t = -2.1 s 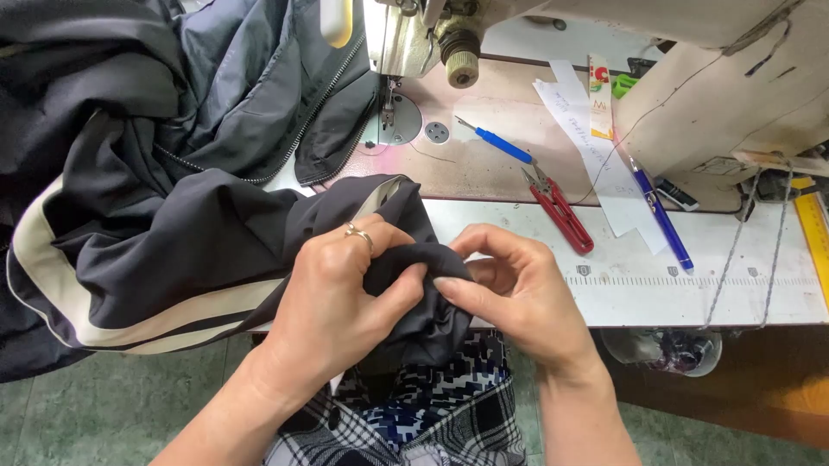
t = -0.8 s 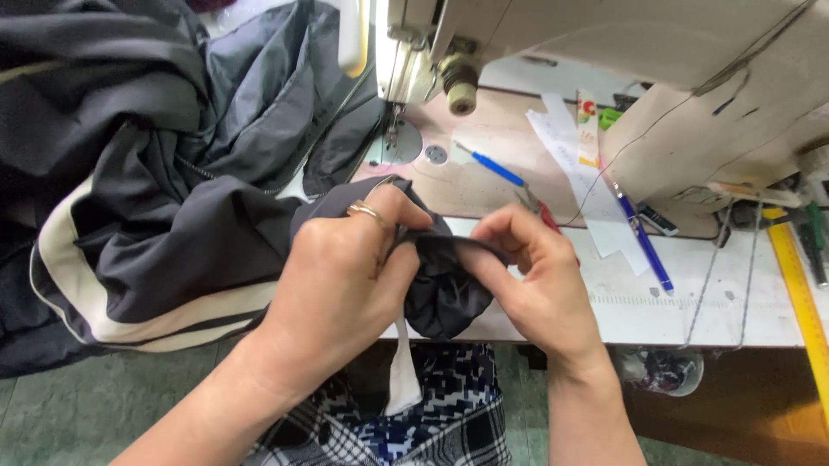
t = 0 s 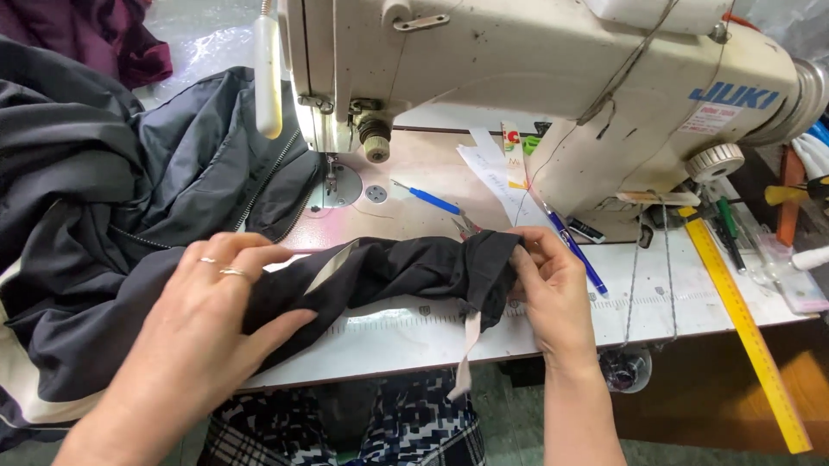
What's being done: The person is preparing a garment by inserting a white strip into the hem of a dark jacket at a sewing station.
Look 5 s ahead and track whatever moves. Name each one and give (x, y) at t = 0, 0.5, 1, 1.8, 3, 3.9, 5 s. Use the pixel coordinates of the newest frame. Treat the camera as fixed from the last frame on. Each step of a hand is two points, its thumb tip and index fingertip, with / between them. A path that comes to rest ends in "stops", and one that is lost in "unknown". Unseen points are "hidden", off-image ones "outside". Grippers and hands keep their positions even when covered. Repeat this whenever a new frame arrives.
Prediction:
dark jacket with cream stripes: (143, 265) (166, 274) (155, 272) (112, 260) (98, 256) (87, 254) (94, 248)
white elastic strip: (466, 355) (484, 362) (436, 346) (402, 355) (373, 302) (362, 302) (363, 297)
left hand: (309, 320)/(293, 257) (255, 349)/(253, 287) (53, 299)/(76, 253) (312, 304)/(317, 282) (317, 280)/(303, 283) (306, 277)/(297, 275) (284, 272)/(324, 267)
right hand: (512, 246)/(504, 237) (521, 261)/(498, 248) (511, 280)/(517, 254) (424, 257)/(410, 208) (386, 264)/(373, 252) (370, 264)/(367, 257) (358, 264)/(348, 268)

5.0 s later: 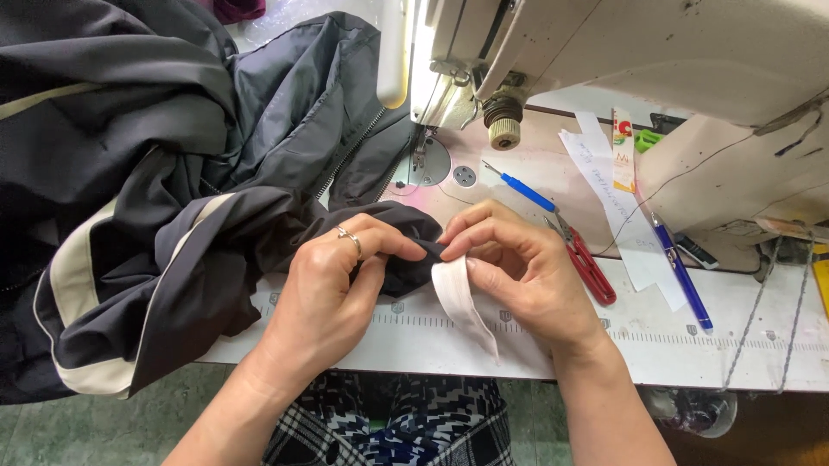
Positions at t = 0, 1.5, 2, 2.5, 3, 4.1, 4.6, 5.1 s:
white elastic strip: (461, 300) (465, 258) (442, 254) (447, 259) (435, 264) (463, 240) (450, 256) (445, 262)
left hand: (375, 256)/(419, 257) (395, 253)/(410, 236) (426, 254)/(443, 228) (429, 276)/(431, 230) (416, 256)/(416, 262) (376, 249)/(406, 254) (405, 261)/(412, 250) (423, 262)/(415, 265)
right hand: (460, 261)/(448, 264) (469, 257)/(458, 258) (461, 254)/(451, 247) (479, 246)/(446, 241) (437, 278)/(432, 244) (472, 250)/(471, 244) (458, 259)/(451, 265) (451, 261)/(443, 260)

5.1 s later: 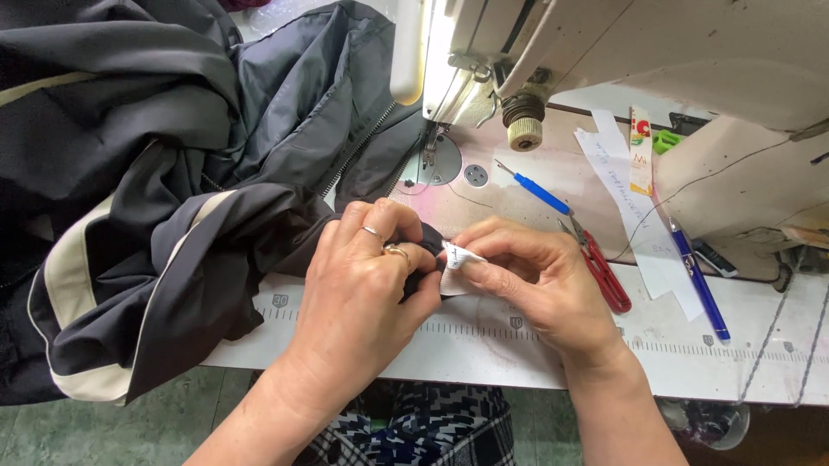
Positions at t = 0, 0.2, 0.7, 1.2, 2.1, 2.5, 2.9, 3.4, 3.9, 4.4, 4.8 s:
white elastic strip: (457, 269) (462, 261) (464, 269) (457, 289) (451, 270) (459, 272) (447, 271) (444, 269) (455, 264) stops
left hand: (433, 268)/(425, 271) (422, 270)/(419, 268) (427, 269)/(420, 269) (419, 262)/(411, 266) (451, 275)/(433, 272) (438, 271)/(426, 276) (436, 263)/(419, 257) (425, 262)/(421, 259) (435, 272)/(428, 269) (425, 259)/(420, 261) (427, 272)/(427, 277)
right hand: (464, 269)/(455, 268) (474, 255)/(465, 249) (473, 263)/(475, 248) (466, 300)/(465, 296) (458, 277)/(450, 270) (453, 280)/(450, 268) (453, 279)/(447, 274) (450, 278)/(447, 277) (458, 269)/(466, 275) (454, 277)/(458, 279) (456, 273)/(467, 285)

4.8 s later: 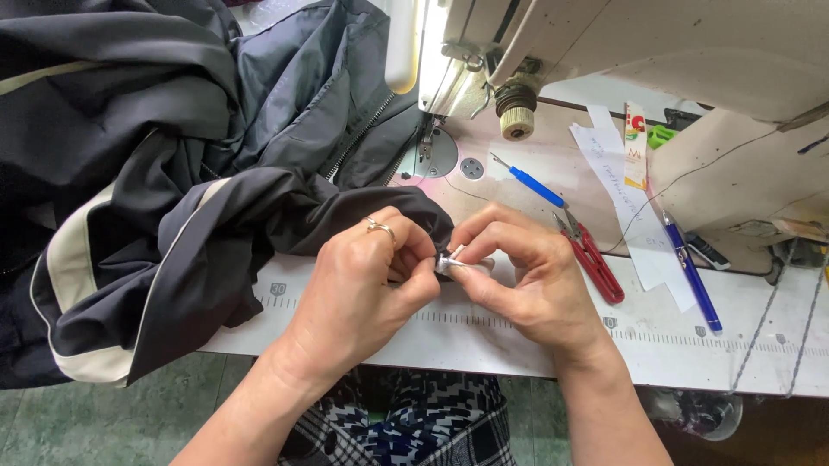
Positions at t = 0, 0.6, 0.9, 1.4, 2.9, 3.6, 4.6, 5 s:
white elastic strip: (451, 260) (464, 260) (451, 265) (448, 260) (453, 275) (467, 274) (483, 276) (463, 289)
left hand: (422, 265)/(422, 270) (426, 246)/(416, 269) (423, 255)/(425, 257) (428, 257)/(429, 247) (427, 261)/(422, 265) (439, 256)/(424, 267) (436, 250)/(431, 267) (448, 247)/(440, 260)
right hand: (450, 266)/(461, 277) (451, 261)/(478, 273) (448, 270)/(472, 282) (448, 268)/(469, 280) (448, 282)/(463, 293) (459, 263)/(472, 285) (463, 264)/(463, 258) (462, 263)/(471, 254)

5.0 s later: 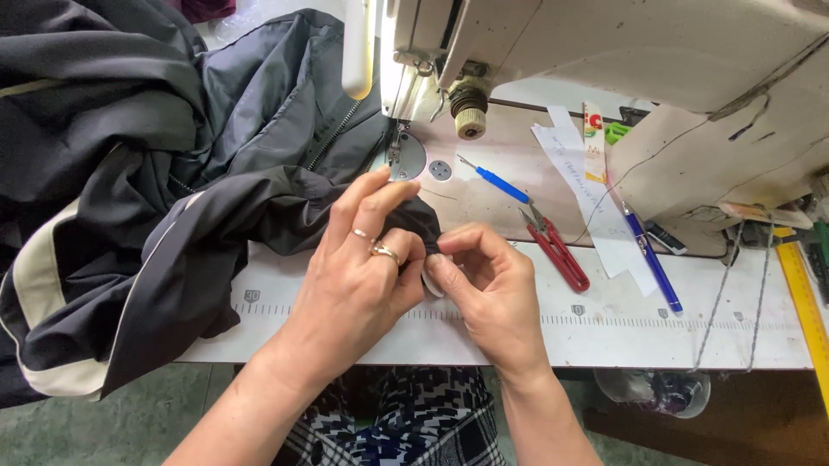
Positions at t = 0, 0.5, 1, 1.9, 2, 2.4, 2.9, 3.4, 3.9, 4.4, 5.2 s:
white elastic strip: (431, 283) (426, 276) (424, 282) (425, 289) (423, 289) (427, 274) (422, 276) (431, 257) (435, 277) (427, 280) (418, 281)
left hand: (413, 244)/(406, 256) (407, 258)/(401, 259) (404, 254)/(398, 266) (409, 266)/(400, 257) (410, 265)/(397, 258) (400, 265)/(395, 256) (391, 266)/(400, 266) (384, 255)/(391, 238) (391, 267)/(403, 265) (377, 277)/(402, 275) (399, 283)/(397, 275)
right hand: (430, 260)/(438, 251) (430, 269)/(440, 260) (424, 270)/(430, 267) (419, 273)/(429, 268) (418, 271)/(428, 267) (416, 280)/(421, 268) (424, 276)/(427, 262) (454, 272)/(460, 264) (424, 300)/(435, 264) (416, 282)/(410, 274) (408, 290)/(412, 271)

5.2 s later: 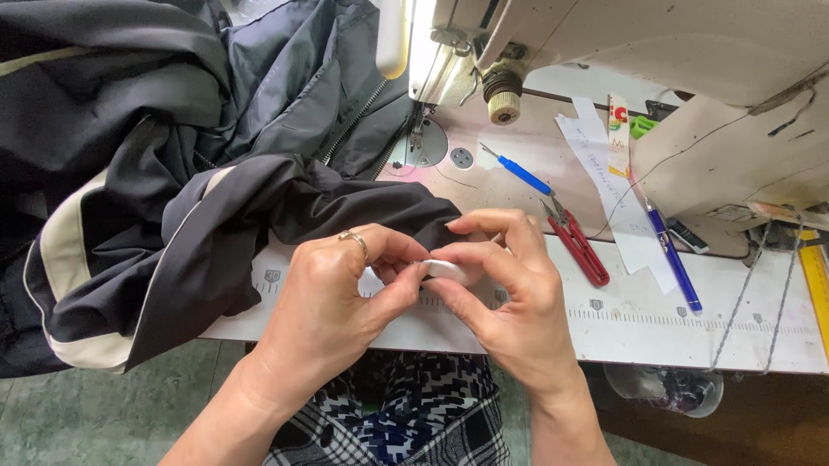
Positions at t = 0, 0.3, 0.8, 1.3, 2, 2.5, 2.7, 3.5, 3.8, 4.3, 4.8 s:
white elastic strip: (443, 269) (433, 266) (435, 267) (446, 276) (439, 275) (468, 285) (476, 281) (461, 286) (458, 288) (450, 289) (467, 286)
left hand: (424, 270)/(422, 262) (423, 267)/(418, 263) (433, 273)/(428, 264) (412, 272)/(426, 262) (428, 278)/(429, 272) (432, 288)/(444, 283) (440, 297)/(434, 256) (426, 275)/(436, 264) (437, 277)/(434, 275) (435, 284)/(433, 282) (432, 276)/(424, 278)
right hand: (433, 278)/(437, 259) (431, 279)/(432, 251) (451, 273)/(440, 257) (462, 287)/(438, 260) (441, 280)/(434, 274) (453, 287)/(454, 290) (474, 285)/(477, 285) (463, 299)/(465, 295) (461, 300)/(465, 298) (452, 298)/(451, 296) (453, 284)/(470, 299)

